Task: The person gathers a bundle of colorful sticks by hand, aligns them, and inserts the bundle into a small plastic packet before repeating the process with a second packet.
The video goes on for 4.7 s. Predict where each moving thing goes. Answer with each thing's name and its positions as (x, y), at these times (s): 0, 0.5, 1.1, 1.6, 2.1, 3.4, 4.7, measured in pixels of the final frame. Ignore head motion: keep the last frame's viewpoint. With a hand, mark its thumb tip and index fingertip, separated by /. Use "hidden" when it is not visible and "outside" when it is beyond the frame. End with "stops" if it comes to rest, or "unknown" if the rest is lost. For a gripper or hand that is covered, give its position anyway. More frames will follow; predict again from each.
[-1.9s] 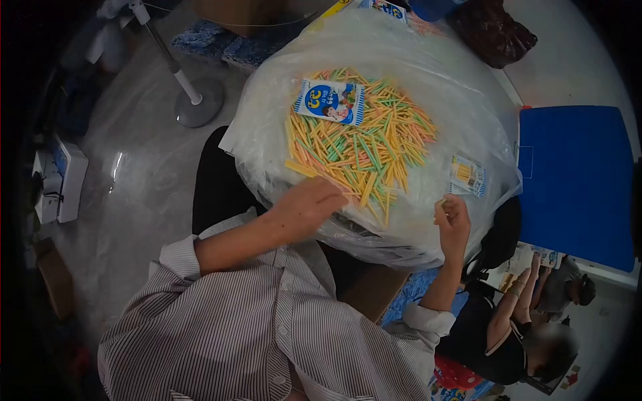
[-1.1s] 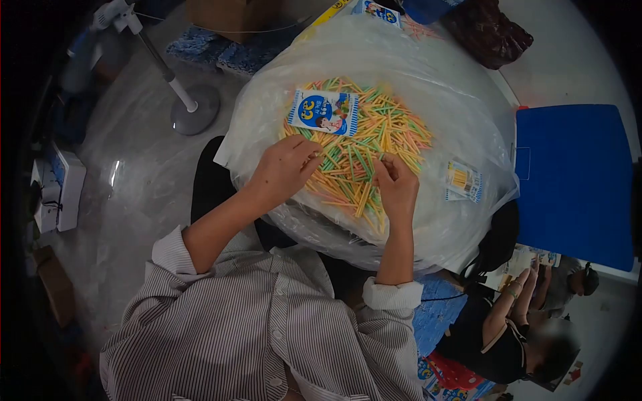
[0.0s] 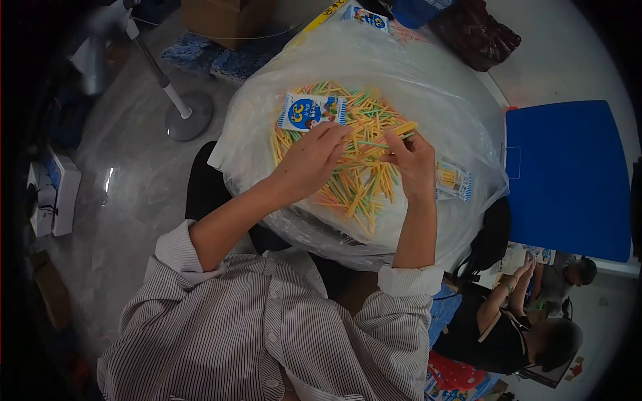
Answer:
bundle of colorful sticks: (399, 131) (360, 151) (350, 164) (328, 131) (309, 181) (313, 169) (314, 173)
left hand: (346, 152)/(348, 136) (351, 159)/(348, 150) (367, 161)/(371, 168) (336, 133)/(347, 131) (323, 181)/(330, 180) (326, 171)/(333, 165) (321, 177)/(324, 186)
right hand: (387, 133)/(384, 134) (366, 139)/(363, 144) (370, 130)/(353, 126) (364, 163)/(363, 143) (380, 174)/(380, 167) (342, 168)/(344, 165) (332, 174)/(335, 169)

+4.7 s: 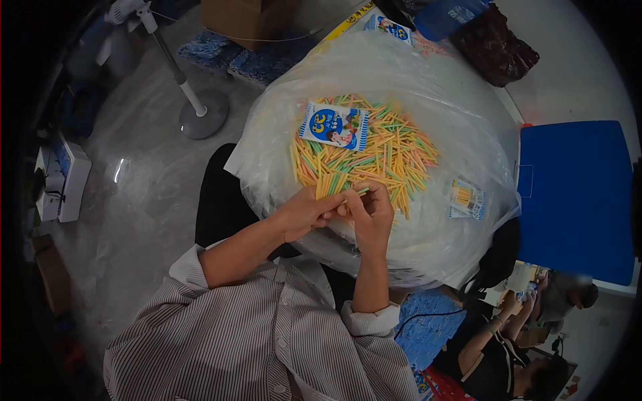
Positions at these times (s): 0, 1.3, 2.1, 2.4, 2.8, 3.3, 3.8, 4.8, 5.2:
bundle of colorful sticks: (334, 187) (337, 201) (339, 201) (340, 204) (339, 206) (341, 209) (342, 216) (342, 216) (403, 212)
left hand: (341, 191)/(343, 201) (342, 207)/(346, 209) (344, 206)/(347, 211) (342, 209)/(346, 213) (339, 213)/(344, 219) (339, 212)/(344, 220) (342, 220)/(345, 228) (342, 228)/(348, 230) (330, 142)/(338, 118)
right hand: (352, 190)/(356, 185) (349, 194)/(347, 191) (339, 196)/(340, 192) (340, 198)/(340, 192) (335, 199)/(333, 193) (341, 198)/(337, 196) (332, 203)/(328, 198) (338, 208)/(320, 204) (401, 198)/(393, 202)

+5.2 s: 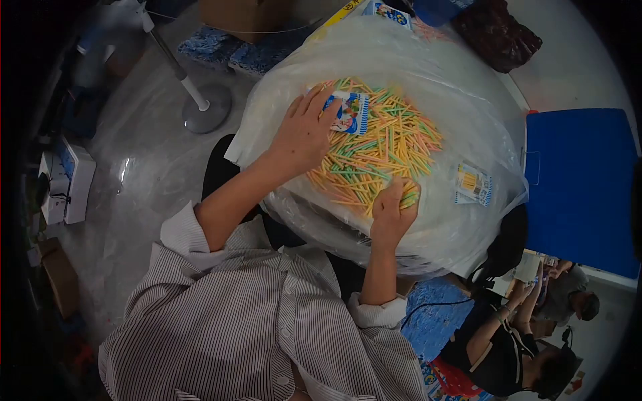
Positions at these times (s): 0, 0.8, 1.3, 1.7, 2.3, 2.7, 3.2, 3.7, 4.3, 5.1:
bundle of colorful sticks: (406, 195) (385, 199) (386, 200) (412, 196) (383, 208) (371, 208) (380, 197) (380, 184) (357, 190) (361, 181)
small blue and white plastic packet: (341, 110) (334, 106) (337, 108) (354, 147) (355, 161) (361, 159) (348, 164) (350, 153) (339, 153) (337, 167)
left hand: (329, 126)/(337, 101) (326, 119)/(324, 116) (330, 108)/(333, 101) (344, 138)/(337, 131) (353, 199)/(341, 157) (330, 180)/(329, 162) (338, 180)/(342, 153) (336, 178)/(339, 171) (340, 174)/(340, 168) (344, 179)/(340, 177)
right hand: (403, 180)/(396, 185) (374, 187)/(373, 187) (374, 189)/(369, 189) (397, 182)/(396, 175) (359, 190)/(370, 192) (341, 194)/(349, 192) (358, 181)/(365, 177) (362, 173)/(361, 175) (345, 198)/(371, 177) (359, 192)/(369, 164)

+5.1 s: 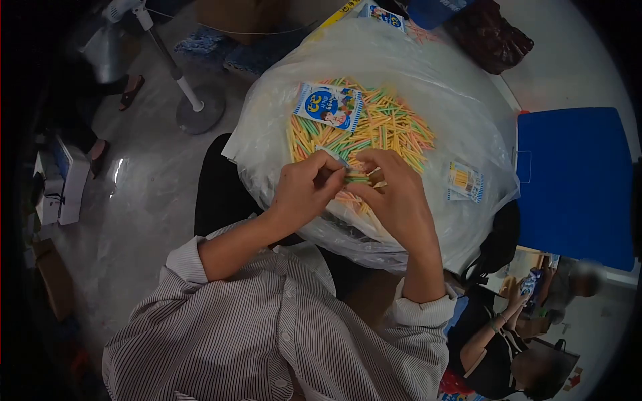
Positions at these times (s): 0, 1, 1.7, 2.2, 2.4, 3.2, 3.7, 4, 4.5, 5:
bundle of colorful sticks: (356, 175) (343, 187) (458, 171) stops
small blue and white plastic packet: (333, 162) (351, 184) (463, 170) (464, 175) stops
bundle of mostly yellow sticks: hidden hidden hidden hidden hidden (396, 136) (381, 130) (381, 124) (349, 150) (344, 155)
left hand: (340, 173)/(336, 172) (339, 205)/(340, 182) (344, 189)/(345, 181) (362, 188)/(362, 182) (360, 189)/(361, 183) (402, 136)/(404, 146) (378, 112)/(390, 121) (383, 115)/(396, 123) (353, 136)/(366, 142) (351, 147)/(360, 155)
right hand: (355, 186)/(365, 158) (388, 194)/(394, 184) (470, 168)/(475, 172) (398, 178)/(414, 173) (391, 177)/(407, 172) (391, 157)/(397, 144) (408, 152)/(424, 135) (397, 151)/(404, 135) (387, 179)/(390, 173) (408, 218)/(410, 213)

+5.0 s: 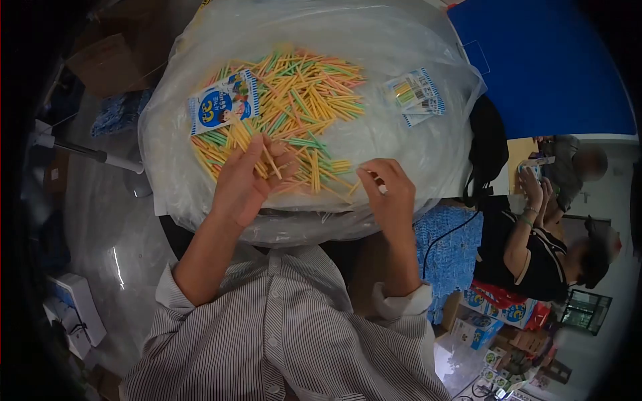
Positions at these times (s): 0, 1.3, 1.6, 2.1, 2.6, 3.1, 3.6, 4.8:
bundle of mostly yellow sticks: (254, 148) (351, 176) (361, 183) (360, 186) (333, 164) (279, 146) (306, 159) (255, 172)
single yellow stick: (354, 187) (354, 187) (389, 179) (389, 182) (410, 141) hidden hidden hidden
left hand: (255, 136)/(272, 138) (360, 177)/(367, 179) (369, 190)/(372, 188) (367, 193)/(369, 194) (343, 164)/(354, 169) (280, 137)/(297, 132) (317, 155)/(327, 154) (265, 171)/(282, 172)
right hand: (365, 175)/(365, 167) (403, 191)/(405, 184) (404, 184)/(403, 179) (401, 184)/(398, 175) (406, 146)/(405, 143) (323, 146)/(323, 132) (299, 123)/(283, 120) (268, 132)/(252, 133)

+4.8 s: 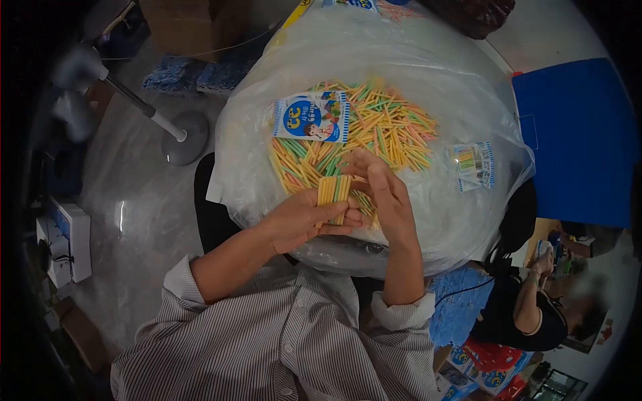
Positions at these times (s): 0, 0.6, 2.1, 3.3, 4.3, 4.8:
bundle of mostly yellow sticks: (334, 197) (309, 171) (313, 173) (312, 179) (313, 188) (314, 192)
left hand: (347, 202)/(358, 205) (321, 178)/(327, 189) (317, 180)/(319, 196) (318, 186)/(321, 203) (316, 194)/(324, 210) (315, 198)/(322, 211)
right hand: (367, 170)/(346, 162) (331, 171)/(333, 168) (319, 172)/(320, 164) (317, 177)/(315, 168) (313, 182)/(307, 169) (312, 184)/(311, 177)

